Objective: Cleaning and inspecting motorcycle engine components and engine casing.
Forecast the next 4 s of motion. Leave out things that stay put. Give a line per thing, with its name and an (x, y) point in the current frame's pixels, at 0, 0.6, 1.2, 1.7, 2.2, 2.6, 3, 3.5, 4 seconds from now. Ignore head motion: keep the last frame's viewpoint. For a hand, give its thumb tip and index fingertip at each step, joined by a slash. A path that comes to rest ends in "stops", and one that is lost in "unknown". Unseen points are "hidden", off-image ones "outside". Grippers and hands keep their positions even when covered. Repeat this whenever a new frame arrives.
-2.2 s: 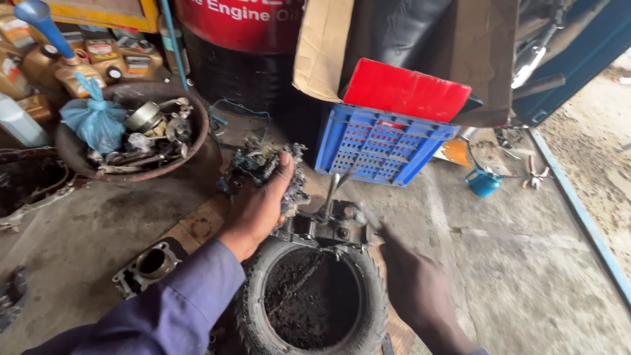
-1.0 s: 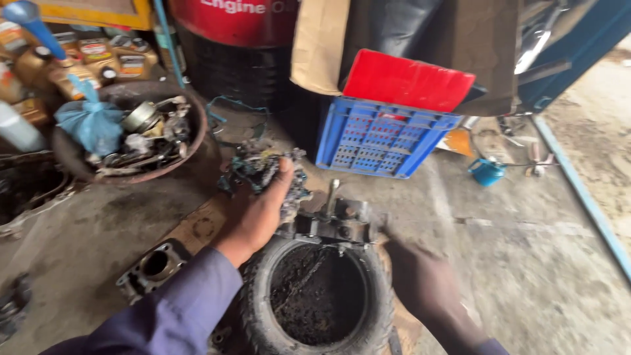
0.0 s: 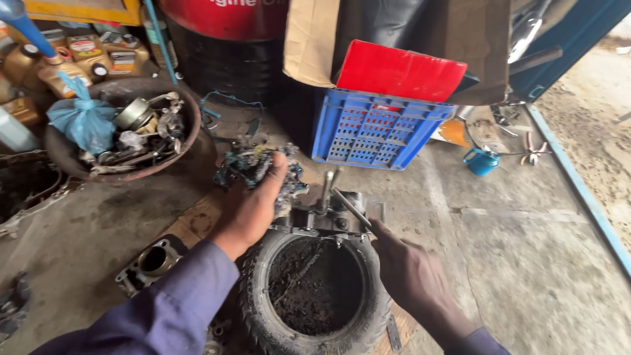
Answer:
dirty cotton waste rag: (258, 171) (259, 170) (278, 156) (292, 142) (299, 142) stops
T-handle socket wrench: (380, 237) (383, 235) (472, 201) (387, 234) (380, 225) (358, 243) (359, 245) (365, 230) (360, 241)
left hand: (280, 157)/(285, 160) (282, 158)/(295, 167) (302, 156)/(306, 178) (317, 146)/(304, 169) (320, 149)/(309, 161) (321, 151)/(303, 181) (321, 151)/(311, 165) (324, 152)/(308, 174) (321, 151)/(308, 178)
right hand: (381, 246)/(375, 219) (384, 246)/(378, 222) (460, 217)/(454, 200) (390, 259)/(395, 227) (370, 254)/(377, 211) (364, 261)/(368, 220) (362, 262)/(361, 223) (358, 258)/(360, 216) (364, 256)/(369, 214)

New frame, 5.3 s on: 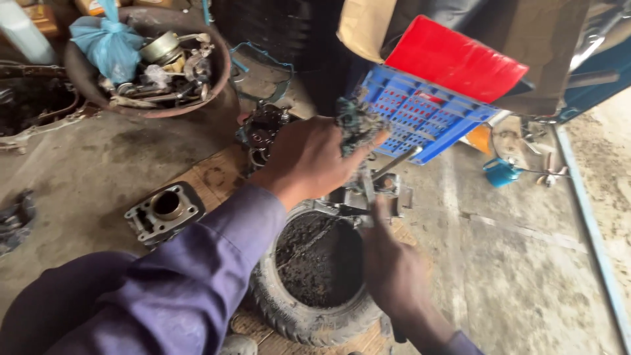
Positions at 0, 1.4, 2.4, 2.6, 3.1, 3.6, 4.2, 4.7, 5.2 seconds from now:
dirty cotton waste rag: (360, 123) (370, 134) (369, 134) (373, 135) (386, 139) (381, 135) (362, 120) (355, 112) (357, 103)
T-handle socket wrench: (378, 222) (397, 216) (383, 244) (382, 238) (419, 235) (408, 241) (448, 253) (412, 237) (420, 280)
engine crankcase half with long studs: (355, 194) (362, 195) (374, 197) (373, 197) (368, 198) (369, 198) (362, 194) (366, 193) (360, 191)
left hand: (385, 137)/(365, 151) (387, 146)/(358, 168) (395, 145)/(377, 152) (396, 149)/(359, 174) (403, 150)/(363, 181) (405, 149)/(364, 180) (385, 133)/(350, 166) (378, 126)/(344, 160) (376, 125)/(345, 150)
right hand: (368, 235)/(383, 199) (371, 241)/(387, 205) (376, 263)/(385, 228) (382, 256)/(396, 218) (391, 259)/(406, 220) (399, 265)/(408, 227) (426, 274)/(447, 237) (405, 245)/(417, 210) (411, 281)/(405, 283)

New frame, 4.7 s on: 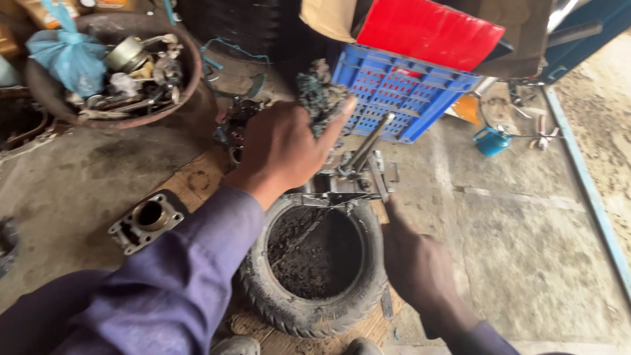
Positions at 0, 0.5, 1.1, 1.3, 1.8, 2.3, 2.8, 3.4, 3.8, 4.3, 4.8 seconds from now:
dirty cotton waste rag: (321, 97) (322, 88) (331, 104) (334, 106) (329, 123) (327, 126) (337, 115) (339, 118) (334, 118) (344, 103) (335, 101)
T-handle socket wrench: (394, 219) (406, 261) outside outside outside stops
flat metal scraper blade: (386, 303) (386, 303) (386, 303) (386, 303) (392, 297) (411, 258) (358, 289) (329, 281) (333, 297) (347, 297) (349, 285)
engine crankcase half with long studs: (342, 179) (337, 178) (342, 182) (348, 183) (351, 187) (337, 189) (330, 188) (330, 192) (331, 192) (335, 191) (326, 191)
left hand: (345, 109)/(317, 149) (344, 108)/(317, 138) (350, 109)/(329, 134) (356, 113)/(328, 125) (348, 122)/(336, 115) (348, 117)/(333, 120) (348, 116)/(321, 106) (350, 115)/(333, 112) (347, 114)/(331, 113) (355, 111)/(331, 131) (352, 113)/(328, 135)
right hand: (389, 227)/(398, 191) (399, 262)/(394, 264) outside outside (389, 308)/(401, 310) (407, 260)/(411, 267) (358, 280)/(364, 287) (349, 282)/(337, 278) (352, 295)/(346, 299) (358, 281)/(361, 290) (363, 273)/(363, 281)

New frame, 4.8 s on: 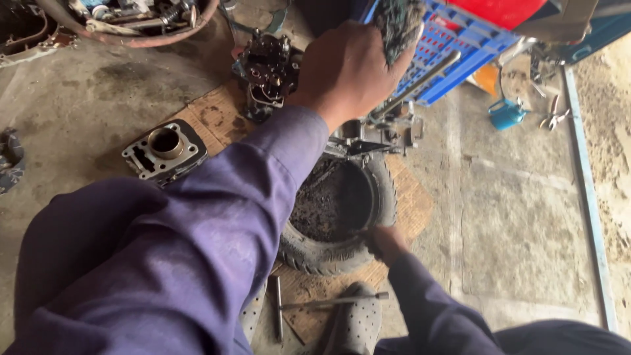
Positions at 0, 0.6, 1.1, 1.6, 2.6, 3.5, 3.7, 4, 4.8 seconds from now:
dirty cotton waste rag: (398, 26) (400, 29) (397, 20) (390, 33) (389, 33) (392, 37) (394, 37) stops
flat metal scraper blade: (363, 233) (369, 227) (426, 150) (406, 111) (399, 119) (414, 112) (411, 109) (407, 115) (509, 39)
engine crankcase half with long studs: (367, 130) (372, 128) (381, 118) (387, 112) (387, 111) (389, 112) (386, 112) (384, 113) (397, 107)
left hand: (417, 40)/(378, 67) (415, 40)/(376, 69) (418, 40)/(381, 67) (417, 48)/(396, 66) (417, 48)/(395, 69) (420, 51)/(399, 68) (421, 50)/(402, 64) (420, 52)/(403, 65) (424, 50)/(409, 58)
right hand: (370, 226)/(368, 233) (372, 235)/(368, 227) (439, 166)/(431, 164) (415, 116)/(413, 109) (414, 122)/(405, 120) (438, 103)/(423, 104) (424, 109)/(406, 109) (421, 107)/(401, 106) (530, 59)/(497, 53)

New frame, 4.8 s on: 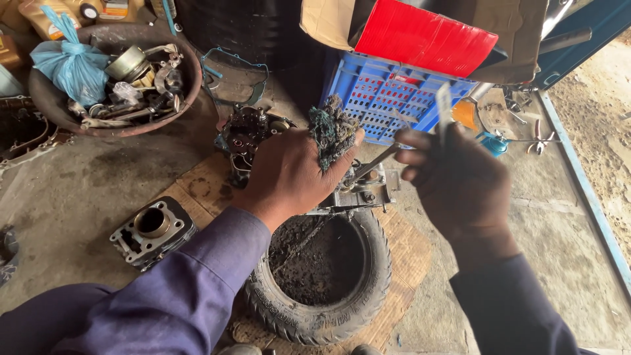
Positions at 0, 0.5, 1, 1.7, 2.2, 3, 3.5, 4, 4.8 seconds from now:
dirty cotton waste rag: (333, 131) (334, 126) (344, 138) (337, 141) (348, 140) (338, 147) (344, 138) (355, 148) (405, 144)
flat metal scraper blade: (444, 110) (366, 218) (354, 199) (342, 200) (350, 203) hidden hidden (335, 215) (376, 227)
engine crankcase half with long studs: (345, 191) (343, 195) (338, 198) (342, 192) (348, 194) (352, 192) (356, 195) (359, 202) (373, 221)
left hand: (356, 142)/(350, 144) (360, 141)/(343, 149) (365, 155)/(355, 155) (360, 152)/(351, 155) (367, 160)/(349, 164) (361, 158)/(357, 166) (362, 155)/(346, 170) (387, 156)/(394, 144) (438, 159)/(431, 158)
right hand: (462, 131)/(431, 128) (386, 205)/(380, 212) (361, 196)/(356, 196) (346, 195)/(341, 200) (360, 198)/(351, 198) (335, 207)/(344, 210) (290, 234)/(287, 246) (340, 214)/(337, 218) (391, 227)/(384, 228)

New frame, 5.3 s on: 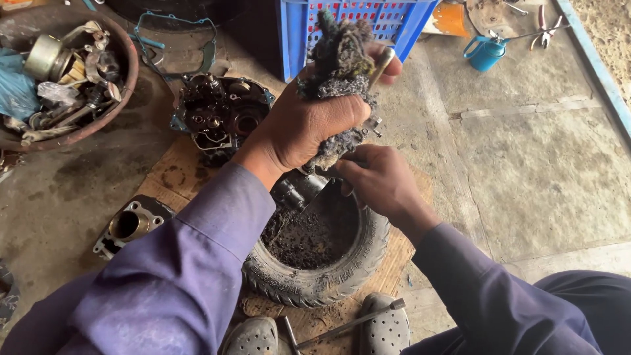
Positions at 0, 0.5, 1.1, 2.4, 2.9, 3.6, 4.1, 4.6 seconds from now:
dirty cotton waste rag: (339, 84) (346, 89) (354, 92) (321, 81) (342, 124) (330, 117) (318, 74) (303, 54)
T-handle socket wrench: (349, 324) (349, 324) (349, 324) (349, 324) (349, 324) (342, 316) (369, 308) (400, 208)
flat metal scraper blade: (330, 172) hidden hidden (351, 181) (329, 281) hidden hidden hidden
engine crankcase half with long studs: (314, 179) (309, 180) (311, 184) (303, 172) (301, 182) (304, 167) (303, 173) (312, 171)
left hand: (360, 109)/(391, 60) (369, 117)/(382, 72) (375, 127)/(388, 75) (340, 103)/(355, 64) (352, 104)/(344, 115) (336, 96)/(346, 99) (334, 80)/(345, 46) (327, 70)/(330, 31)
right hand: (341, 165)/(341, 171) (332, 167)/(342, 137) (334, 171)/(338, 147) (350, 196)/(346, 191) (329, 291)/(326, 284) (338, 333)/(339, 320) (366, 313)/(358, 303) (409, 212)/(402, 184)

